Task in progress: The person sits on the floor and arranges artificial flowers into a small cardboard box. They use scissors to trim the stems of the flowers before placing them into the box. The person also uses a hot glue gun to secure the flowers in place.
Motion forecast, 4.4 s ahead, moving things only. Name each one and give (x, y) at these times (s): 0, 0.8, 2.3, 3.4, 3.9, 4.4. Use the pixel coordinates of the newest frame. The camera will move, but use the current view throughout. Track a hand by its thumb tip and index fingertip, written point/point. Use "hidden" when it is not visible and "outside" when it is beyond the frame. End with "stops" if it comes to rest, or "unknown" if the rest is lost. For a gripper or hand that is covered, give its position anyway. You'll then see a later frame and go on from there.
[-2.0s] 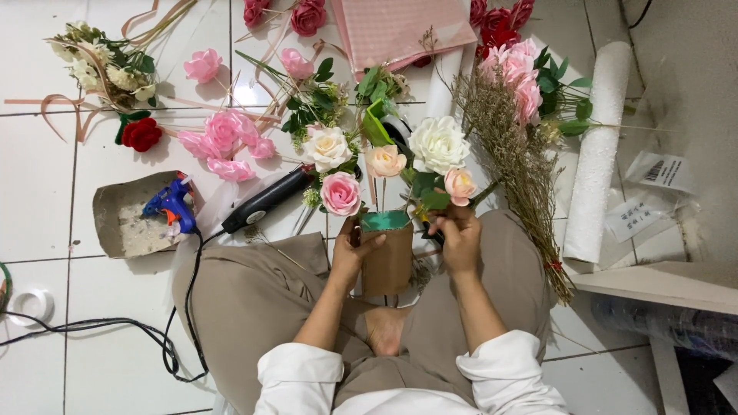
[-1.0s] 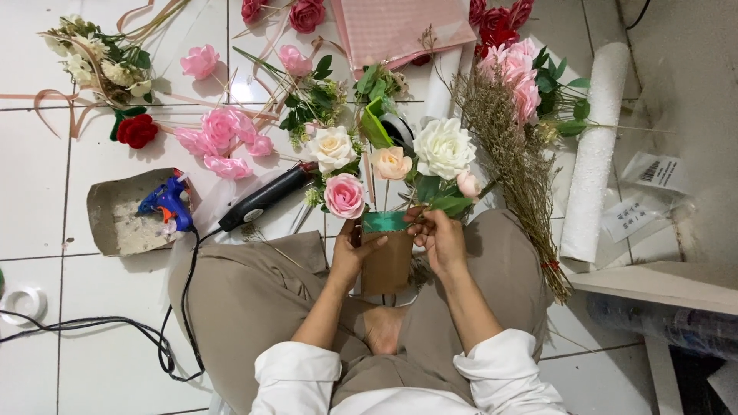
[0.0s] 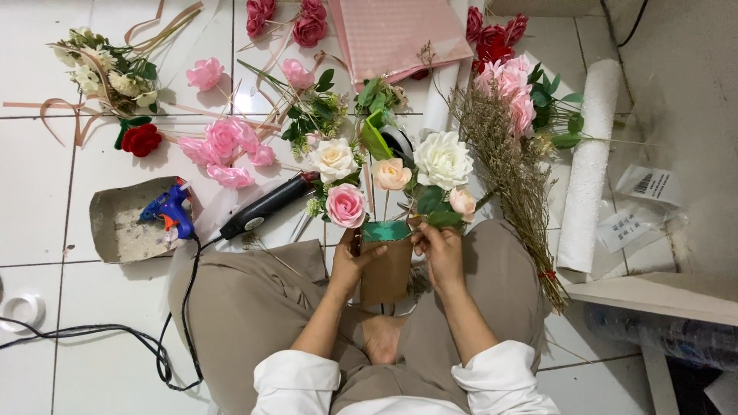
white rose sprig with peach bud: (444, 181) (439, 178) (431, 171) (433, 170) (434, 165) (438, 170)
right hand: (424, 226)/(418, 224) (423, 228)/(431, 219) (434, 220)/(438, 210) (426, 212)/(426, 192) (433, 203)/(441, 173) (441, 217)/(460, 200)

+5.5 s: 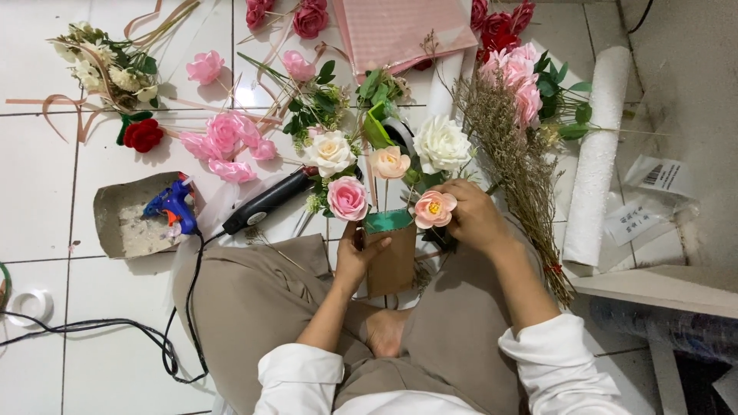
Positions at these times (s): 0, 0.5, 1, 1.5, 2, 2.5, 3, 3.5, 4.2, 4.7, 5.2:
right hand: (441, 210)/(438, 204) (440, 221)/(438, 204) (430, 215)/(434, 208) (435, 206)/(440, 193) (438, 207)/(452, 191) (441, 207)/(448, 204) (432, 208)/(448, 194) (429, 212)/(448, 196) (428, 214)/(453, 192) (434, 211)/(439, 204) (434, 214)/(460, 191)

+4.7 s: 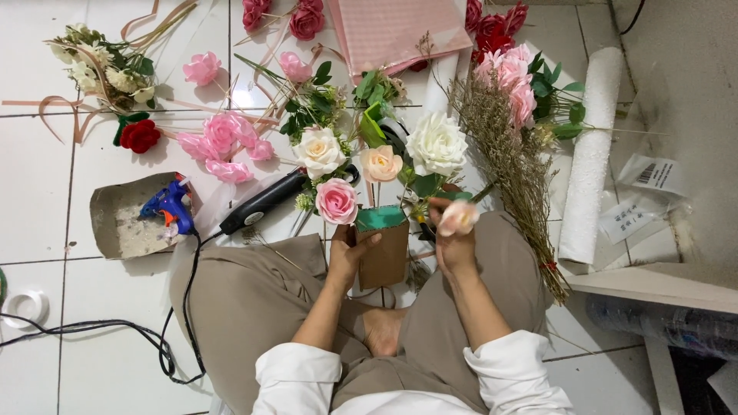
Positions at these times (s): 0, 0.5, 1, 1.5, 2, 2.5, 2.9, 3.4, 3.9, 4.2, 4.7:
small cardboard box with green foam and roses: (383, 249) (384, 249) (383, 249) (371, 239) (331, 221) (316, 220) (315, 216) (320, 220) stops
white rose sprig with peach bud: (438, 169) (442, 170) (438, 171) (368, 130) (256, 127) (251, 132) (247, 129) (256, 128) (257, 128) (266, 128) (265, 134)
pink pompom flower on a stick: hidden hidden hidden hidden (319, 156) (319, 156) (345, 154) (412, 183) (404, 179) stops
left hand: (386, 240)/(361, 213) (385, 242)/(363, 215) (386, 241)/(360, 212) (351, 212)/(323, 207) (294, 212)/(278, 210) (284, 199)/(262, 224) (279, 195)/(260, 219) (288, 203)/(269, 214) (288, 198)/(268, 219) (292, 198)/(271, 220) (291, 204)/(272, 219)
right hand: (431, 210)/(436, 203) (431, 213)/(456, 190) (425, 209)/(434, 200) (432, 205)/(436, 186) (389, 218)/(383, 213) (324, 177)/(328, 144) (353, 167)/(350, 155) (424, 196)/(428, 184) (353, 171)/(355, 166) (325, 114)/(328, 80) (323, 142)/(330, 126)

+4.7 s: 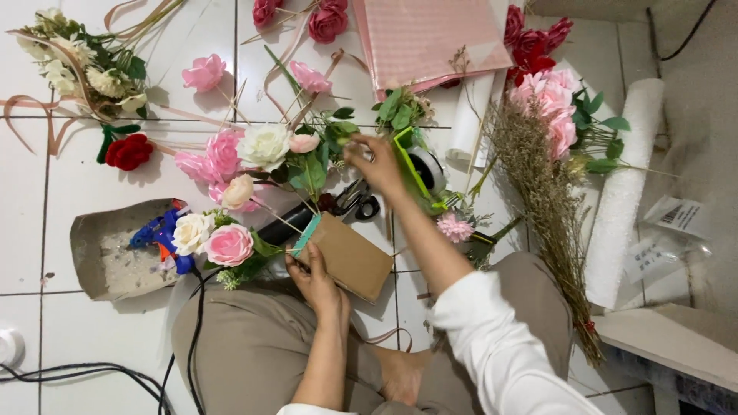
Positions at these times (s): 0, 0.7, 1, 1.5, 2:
short leafy sprig with pale pink bud: (401, 110) (380, 78) (417, 103) (452, 134) hidden
leafy sprig bunch with pink flowers: (331, 127) (331, 127) (331, 127) (335, 130) (404, 120)
right hand: (344, 158)/(351, 140) (401, 160)/(393, 147) (453, 199)/(464, 175) (351, 163)/(357, 127) (427, 104)/(427, 94)

